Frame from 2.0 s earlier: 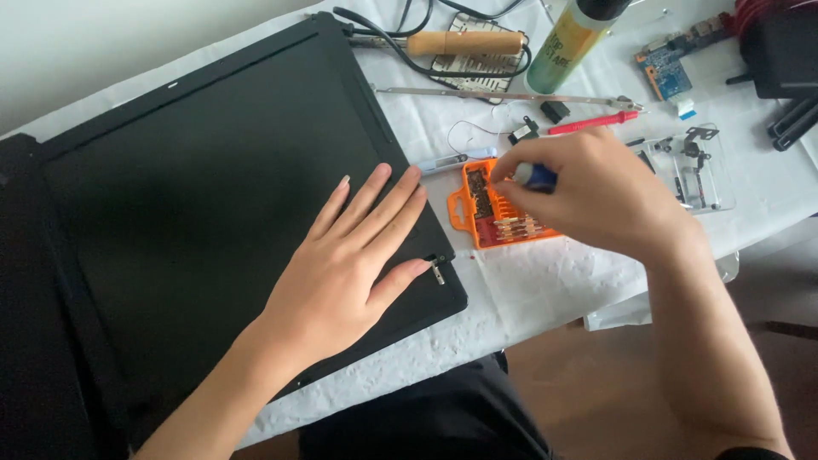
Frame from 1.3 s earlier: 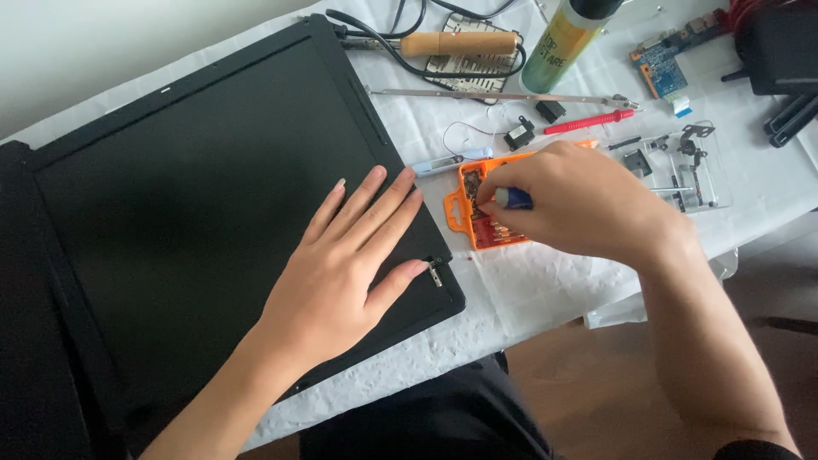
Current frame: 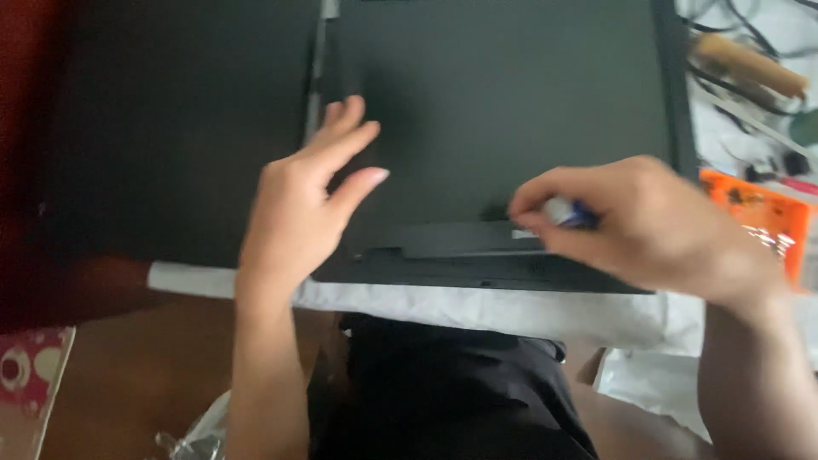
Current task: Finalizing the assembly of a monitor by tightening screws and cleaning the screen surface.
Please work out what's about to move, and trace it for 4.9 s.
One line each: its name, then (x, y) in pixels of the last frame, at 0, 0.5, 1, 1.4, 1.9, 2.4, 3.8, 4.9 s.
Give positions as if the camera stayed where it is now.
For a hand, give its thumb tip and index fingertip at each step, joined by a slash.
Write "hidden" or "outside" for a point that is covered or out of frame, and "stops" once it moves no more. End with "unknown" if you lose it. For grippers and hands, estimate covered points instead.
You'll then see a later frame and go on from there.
blue and grey screwdriver: (573, 215) (402, 227) (395, 241) (396, 247) (393, 253) (401, 245) (499, 224) (651, 204)
left hand: (381, 173)/(378, 121) (348, 241)/(353, 214) (354, 251)/(356, 212) (351, 259)/(354, 215) (353, 257)/(354, 218) (352, 256)/(354, 216) (349, 231)/(350, 183) (361, 234)/(365, 223)
right hand: (530, 229)/(521, 222) (380, 247)/(377, 245) (375, 263)/(368, 252) (381, 265)/(375, 253) (370, 269)/(363, 254) (375, 259)/(371, 251) (454, 243)/(450, 189) (593, 242)/(594, 152)

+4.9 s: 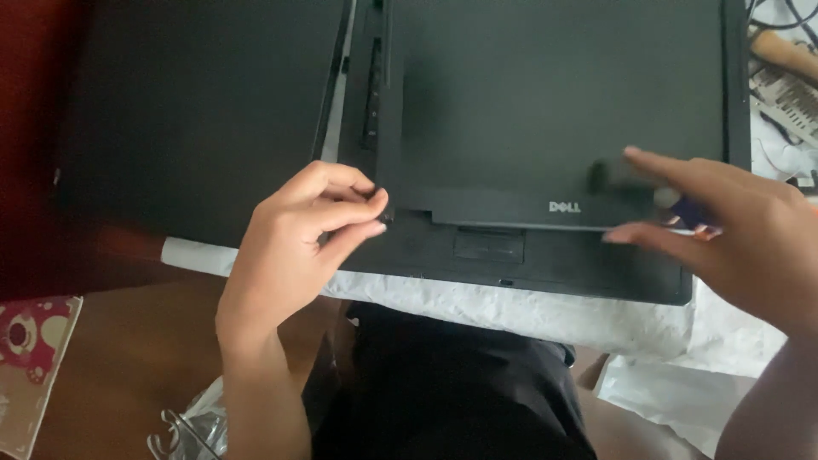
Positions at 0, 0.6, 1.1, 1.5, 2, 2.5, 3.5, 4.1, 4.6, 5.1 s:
blue and grey screwdriver: (688, 211) (364, 80) (350, 106) (366, 139) (355, 191) (391, 164) (347, 192) (363, 177) (356, 183) (382, 173)
left hand: (380, 224)/(385, 212) (394, 204)/(396, 188) (391, 212)/(391, 197) (395, 217)/(385, 213) (390, 226)/(389, 194) (445, 209)/(394, 143) (429, 163)/(396, 150) (473, 179)/(467, 183) (456, 175)/(413, 184) (456, 206)/(422, 195)
right hand: (620, 248)/(629, 153) (334, 91)/(325, 31) (317, 109)/(288, 2) (338, 158)/(348, 96) (325, 205)/(309, 157) (319, 179)/(373, 139) (315, 201)/(325, 162) (344, 201)/(376, 191) (328, 170)/(360, 181) (321, 202)/(336, 193)

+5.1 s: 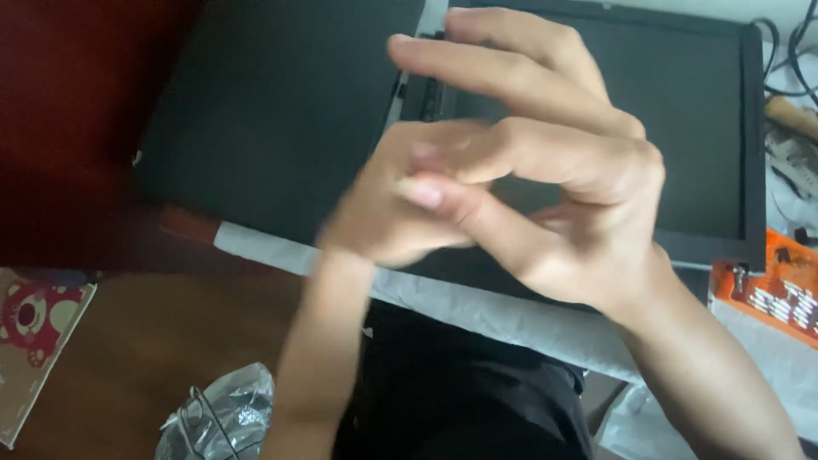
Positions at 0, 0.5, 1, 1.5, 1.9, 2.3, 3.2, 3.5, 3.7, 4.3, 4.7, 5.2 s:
blue and grey screwdriver: (446, 172) (464, 168) (377, 166) (430, 168) (415, 167) (475, 160) (430, 173) (402, 118) (381, 142) (404, 170) (354, 126) (365, 121)
black Dell screen panel: (601, 130) (601, 130) (601, 130) (601, 130) (601, 130) (601, 130) (601, 130) (601, 130) (601, 130) (595, 127) (600, 127) (572, 139)
left hand: (501, 209)/(472, 197) (529, 167)/(515, 170) (466, 221)/(438, 197) (497, 173)/(465, 192) (492, 192)/(466, 206) (491, 201)/(486, 176) (435, 207)/(414, 214) (430, 163)/(447, 124) (407, 154)/(387, 170) (445, 216)/(413, 179) (423, 178)/(390, 143) (397, 137)/(384, 152)
right hand: (411, 182)/(417, 179) (462, 126)/(485, 155) (366, 219)/(357, 195) (419, 208)/(411, 191) (400, 218)/(401, 196) (441, 167)/(430, 155) (391, 194)/(452, 161) (543, 179)/(555, 95) (786, 154)/(779, 150) (771, 214)/(784, 178) (781, 197)/(731, 185) (744, 218)/(719, 183)

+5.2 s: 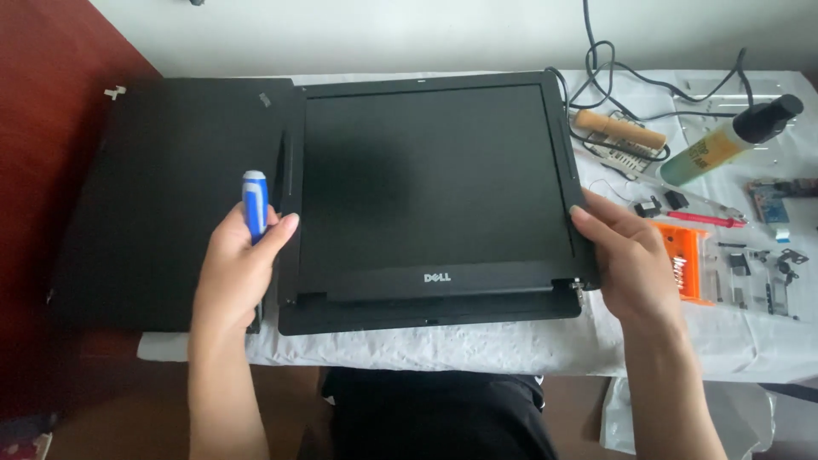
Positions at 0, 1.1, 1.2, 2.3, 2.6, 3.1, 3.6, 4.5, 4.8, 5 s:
blue and grey screwdriver: (256, 211) (312, 209) (312, 209) (323, 203) (323, 203) (285, 203) stops
green-yellow spray bottle with black cap: (726, 143) (726, 143) (726, 143) (516, 216) (519, 203) (443, 100) (421, 85) (445, 93) (487, 80) (554, 80)
left hand: (288, 217)/(281, 231) (324, 205)/(315, 172) (326, 204)/(317, 175) (336, 208)/(325, 178) (333, 210)/(321, 179) (297, 200)/(282, 179) (309, 202)/(288, 180) stops
right hand: (576, 212)/(557, 188) (652, 192)/(645, 189) (755, 148)/(771, 157) (548, 169)/(472, 151) (477, 179)/(474, 164) (336, 86)/(407, 113) (326, 78)/(381, 99) (350, 93)/(407, 118) (382, 70)/(446, 103) (452, 63)/(511, 98)

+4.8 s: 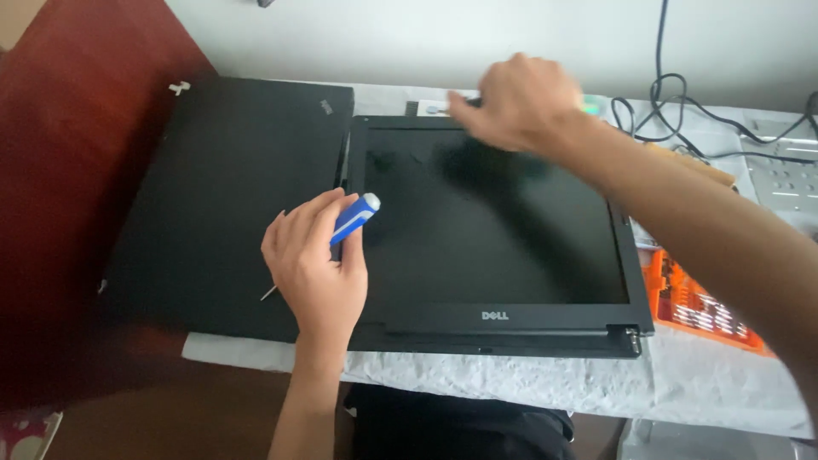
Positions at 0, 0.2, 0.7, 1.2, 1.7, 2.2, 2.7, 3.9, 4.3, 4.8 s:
green-yellow spray bottle with black cap: (543, 105) (617, 110) (551, 126) (651, 129) (633, 133) (614, 132) (608, 156) (509, 164) (487, 178) (556, 165)
right hand: (447, 89)/(509, 127) (521, 89)/(576, 127) (467, 113)/(511, 144) (556, 107)/(618, 146) (572, 111)/(618, 152) (547, 112)/(595, 153) (533, 133)/(560, 143) (417, 149)/(475, 185) (389, 169)/(451, 197) (501, 125)/(522, 196)

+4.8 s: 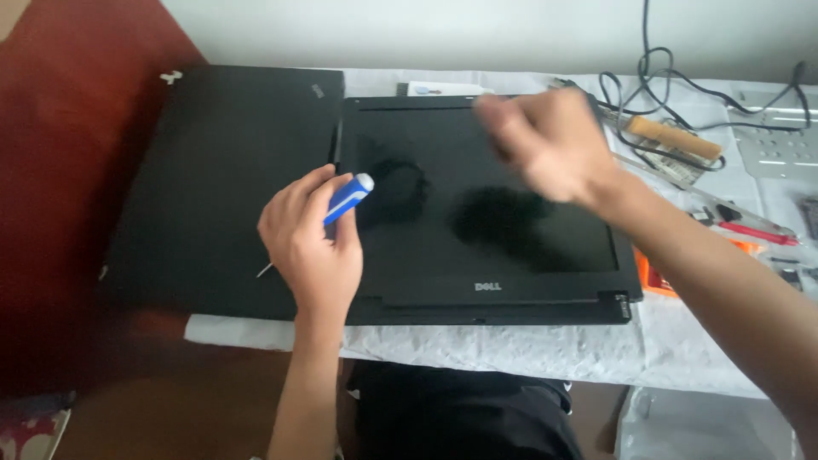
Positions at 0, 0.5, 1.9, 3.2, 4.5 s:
blue and grey screwdriver: (343, 202) (342, 201) (353, 196) (652, 188) (688, 149)
green-yellow spray bottle with black cap: (543, 134) (560, 118) (767, 197) outside outside
left hand: (354, 197)/(349, 179) (361, 198)/(345, 176) (367, 192)/(352, 173) (616, 195)/(649, 177) (454, 96)/(459, 81)
right hand: (488, 96)/(512, 168) (501, 105)/(544, 142) (740, 169)/(725, 189) outside outside

